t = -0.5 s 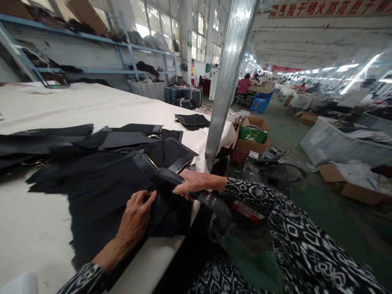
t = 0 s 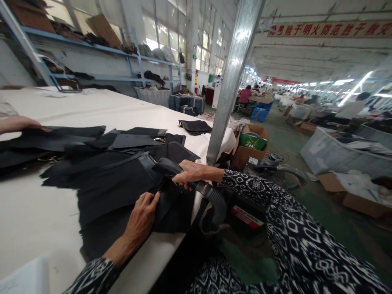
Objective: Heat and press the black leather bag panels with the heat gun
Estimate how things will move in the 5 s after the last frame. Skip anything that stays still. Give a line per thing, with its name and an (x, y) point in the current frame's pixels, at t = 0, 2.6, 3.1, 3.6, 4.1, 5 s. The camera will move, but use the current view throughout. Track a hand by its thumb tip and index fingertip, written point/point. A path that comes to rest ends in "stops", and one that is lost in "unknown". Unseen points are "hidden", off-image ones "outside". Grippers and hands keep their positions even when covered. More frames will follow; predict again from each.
dark gray heat gun with hose: (183, 174) (182, 155) (179, 153) (210, 174) (215, 175) (212, 178)
black bag panel with gold zipper: (122, 196) (146, 204) (146, 208) (127, 207) (128, 198) (137, 205)
left hand: (152, 204)/(160, 194) (130, 160)/(129, 156) (123, 158)/(125, 158) (106, 180)/(100, 182) (186, 184)/(187, 176) (155, 177)/(153, 164)
right hand: (172, 183)/(180, 183) (171, 160)/(180, 164) (165, 159)/(176, 162) (204, 184)/(213, 188) (212, 186)/(216, 190) (210, 193)/(215, 194)

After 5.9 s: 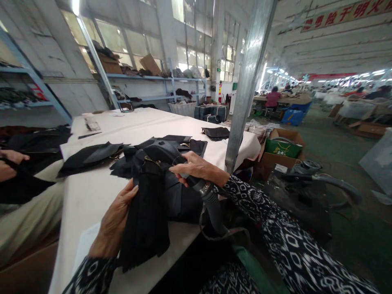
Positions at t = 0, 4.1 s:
dark gray heat gun with hose: (179, 162) (203, 189)
black bag panel with gold zipper: (147, 204) (185, 207)
left hand: (145, 189)/(144, 173) (177, 170)/(174, 176)
right hand: (167, 173)/(179, 176) (195, 201)/(203, 201)

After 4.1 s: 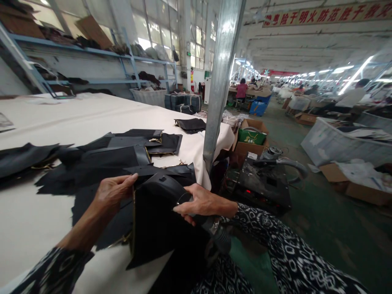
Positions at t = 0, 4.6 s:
dark gray heat gun with hose: (180, 196) (193, 199)
black bag panel with gold zipper: (159, 220) (131, 188)
left hand: (144, 176)/(141, 184) (124, 180)/(120, 193)
right hand: (171, 214)/(182, 211) (190, 229)/(201, 222)

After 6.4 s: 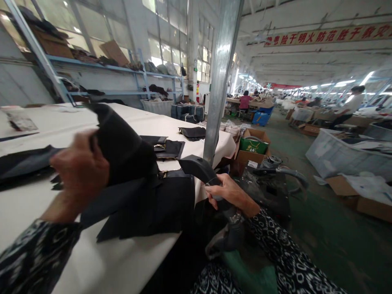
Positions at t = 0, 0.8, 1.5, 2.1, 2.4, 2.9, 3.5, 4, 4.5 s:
dark gray heat gun with hose: (211, 180) (206, 218) (189, 200) (161, 205) (152, 208) (159, 200) (176, 190) (193, 191) (201, 178)
black bag panel with gold zipper: (119, 159) (145, 190) (141, 189) (140, 185) (140, 184) (140, 185) (136, 189) (145, 192) (153, 194)
left hand: (98, 145)/(95, 133) (157, 228)/(154, 207) (128, 201)/(121, 199) (124, 199)/(121, 201) (123, 200)/(120, 203) (123, 202)/(119, 208) (139, 208)/(138, 211) unknown
right hand: (204, 190)/(207, 191) (203, 236)/(211, 234) (183, 219)/(193, 217) (155, 225)/(164, 220) (147, 229)/(155, 224) (151, 220)/(163, 215) (167, 204)/(177, 204) (188, 203)/(194, 204) (195, 187)/(201, 190)

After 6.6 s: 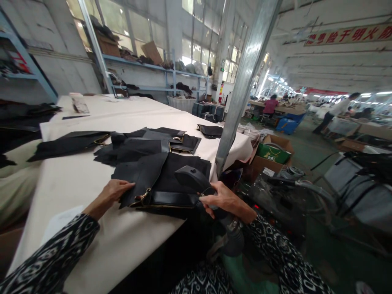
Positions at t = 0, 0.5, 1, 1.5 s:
dark gray heat gun with hose: (205, 186) (210, 184) (224, 181) (208, 190)
right hand: (198, 200)/(204, 202) (202, 197)/(208, 199) (218, 192)/(219, 194) (203, 203)/(210, 206)

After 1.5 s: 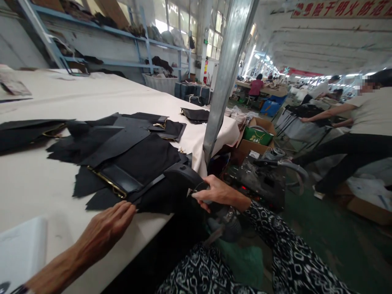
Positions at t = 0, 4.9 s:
dark gray heat gun with hose: (196, 182) (160, 172)
black bag panel with gold zipper: (129, 163) (116, 174)
left hand: (125, 216)/(134, 214) (135, 159)/(133, 164)
right hand: (191, 198)/(199, 199) (146, 181)/(155, 182)

